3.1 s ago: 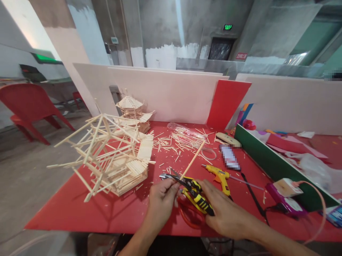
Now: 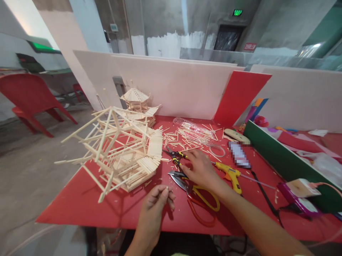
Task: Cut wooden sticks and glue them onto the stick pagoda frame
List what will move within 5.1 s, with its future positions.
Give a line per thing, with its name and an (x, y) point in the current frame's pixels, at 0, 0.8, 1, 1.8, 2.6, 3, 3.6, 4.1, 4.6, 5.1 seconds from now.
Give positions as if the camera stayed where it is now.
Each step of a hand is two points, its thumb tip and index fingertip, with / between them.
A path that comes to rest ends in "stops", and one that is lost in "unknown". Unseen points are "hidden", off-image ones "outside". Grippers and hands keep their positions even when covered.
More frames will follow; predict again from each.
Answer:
scissors with red and yellow handles: (194, 196) (194, 213) (192, 209) (187, 213) (187, 216) (188, 215) (189, 201) (197, 202) stops
thin wooden stick: (167, 188) (167, 193) (168, 195) (163, 200) (163, 199) (168, 198) (160, 202) (161, 203) (152, 199) (148, 190)
left hand: (169, 190)/(171, 191) (165, 197)/(167, 198) (167, 197)/(170, 200) (166, 200)/(169, 209) (167, 201)/(170, 211) (167, 200)/(171, 207) (161, 196)/(163, 196) (162, 198)/(162, 196) (152, 194)/(151, 193) (143, 186)/(145, 184)
right hand: (184, 168)/(185, 157) (193, 238)/(190, 204) (188, 232)/(188, 201) (184, 230)/(180, 204) (184, 234)/(179, 210) (183, 231)/(182, 219) (198, 211)/(190, 196) (169, 196)/(163, 191) (158, 205)/(164, 206) (155, 201)/(153, 207)

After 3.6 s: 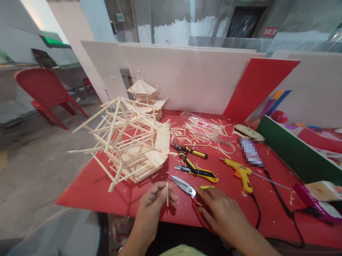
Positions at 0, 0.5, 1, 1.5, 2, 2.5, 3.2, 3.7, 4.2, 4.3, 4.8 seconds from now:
scissors with red and yellow handles: (195, 194) (202, 196) stops
thin wooden stick: (167, 194) (168, 195) (159, 191) (156, 181) (147, 167) (152, 165) (154, 170) (154, 170) (152, 169) stops
left hand: (168, 188)/(170, 188) (169, 190)/(169, 188) (159, 186)/(158, 185) (150, 178)/(152, 176) (147, 161)/(145, 165) (148, 158)/(147, 168) (149, 159)/(147, 167) stops
right hand: (204, 205)/(196, 190) (176, 189)/(170, 183) (166, 197)/(171, 198) (162, 193)/(160, 199) (151, 173)/(150, 180) (164, 169)/(160, 176) (162, 175)/(156, 176) (161, 175)/(155, 176) (160, 174)/(158, 176) (159, 173)/(158, 176) (162, 174)/(161, 176)

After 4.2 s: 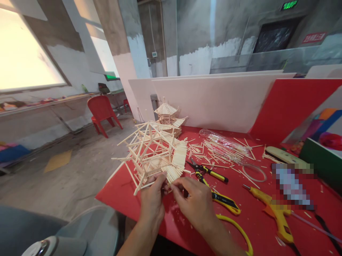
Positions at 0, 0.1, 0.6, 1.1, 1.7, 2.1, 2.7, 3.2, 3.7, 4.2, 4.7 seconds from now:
scissors with red and yellow handles: (223, 223) (223, 223) (223, 223) (223, 223) (223, 223) (223, 223) (223, 223) (223, 223) (223, 223) (215, 220) (216, 237)
yellow hot glue gun: (275, 207) (275, 207) (275, 207) (272, 203) (248, 165) (233, 158) (276, 209) (278, 212) stops
thin wooden stick: (169, 181) (169, 181) (170, 180) (166, 180) (167, 182) (167, 182) (174, 211) (187, 205) (188, 201) (184, 204) (191, 215)
left hand: (168, 173)/(164, 179) (168, 172)/(165, 178) (168, 173)/(165, 179) (171, 172)/(165, 173) (167, 172)/(165, 180) (167, 173)/(166, 179) (178, 211)/(172, 200) (190, 208)/(190, 210) (189, 204)/(191, 207) (184, 204)/(186, 207) (189, 215)/(194, 222)
right hand: (175, 187)/(173, 189) (175, 186)/(174, 189) (177, 187)/(176, 189) (279, 216)/(280, 212) (238, 180)/(241, 172) (228, 176)/(232, 170) (280, 220)/(283, 210) (210, 184)/(209, 184) (209, 187)/(211, 188) (237, 249)/(218, 212) outside/(212, 227)

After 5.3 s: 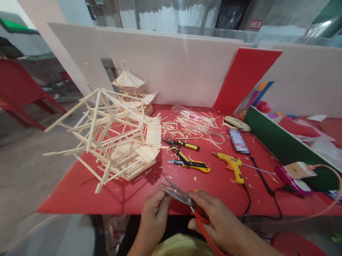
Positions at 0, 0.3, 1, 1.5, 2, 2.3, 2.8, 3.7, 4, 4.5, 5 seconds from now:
scissors with red and yellow handles: (192, 205) (194, 207) (197, 207) (201, 206) (200, 207) (205, 205) (202, 205) (204, 205) (202, 205) (204, 208) (204, 204)
thin wooden stick: (168, 195) (168, 197) (176, 194) (177, 192) (176, 193) (182, 189) (177, 194) (182, 190) (179, 194) (178, 196) (182, 193)
left hand: (171, 194)/(177, 202) (172, 194)/(180, 199) (176, 193)/(181, 202) (178, 191)/(184, 194) (178, 192)/(181, 204) (180, 190)/(184, 198) (179, 192)/(183, 201) (182, 193)/(186, 197) (180, 193)/(185, 201) (181, 195)/(183, 207) (181, 194)/(184, 199)
right hand: (189, 225)/(185, 198) (192, 228)/(186, 203) (191, 224)/(193, 212) (195, 230)/(192, 200) (193, 224)/(192, 203) (197, 216)/(200, 210) (199, 225)/(193, 199) (198, 216)/(198, 206) (197, 221)/(194, 199) (197, 222)/(199, 211) (199, 216)/(196, 198)

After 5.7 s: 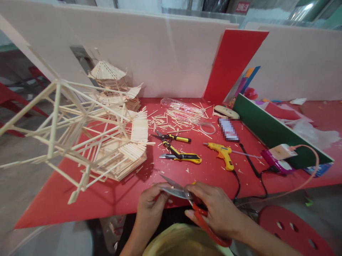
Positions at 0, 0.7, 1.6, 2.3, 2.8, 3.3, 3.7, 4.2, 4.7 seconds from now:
right hand: (188, 213)/(185, 195) (188, 214)/(185, 199) (190, 207)/(184, 191) (197, 207)/(186, 198) (197, 212)/(184, 199) (199, 208)/(190, 202) (199, 211)/(185, 196) (199, 210)/(185, 195) (199, 209)/(185, 192)

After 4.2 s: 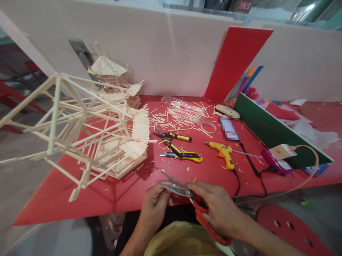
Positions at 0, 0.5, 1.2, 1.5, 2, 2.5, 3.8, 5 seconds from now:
scissors with red and yellow handles: (193, 198) (194, 197) (193, 197) (196, 199) (197, 180) (188, 182) stops
thin wooden stick: (168, 188) (169, 186) (167, 191) (167, 192) (170, 186) (162, 187) (121, 166) (127, 165)
left hand: (173, 187)/(175, 196) (172, 186)/(176, 192) (171, 187)/(175, 195) (172, 189)/(176, 202) (170, 186)/(171, 191) (160, 181)/(161, 182) (119, 156)/(117, 164) (121, 155)/(122, 165)
right hand: (200, 208)/(186, 193) (200, 207)/(186, 190) (201, 207)/(185, 190) (202, 207)/(188, 199) (196, 187)/(193, 175) (189, 190)/(184, 181) (131, 169)/(128, 164) (140, 169)/(136, 163)

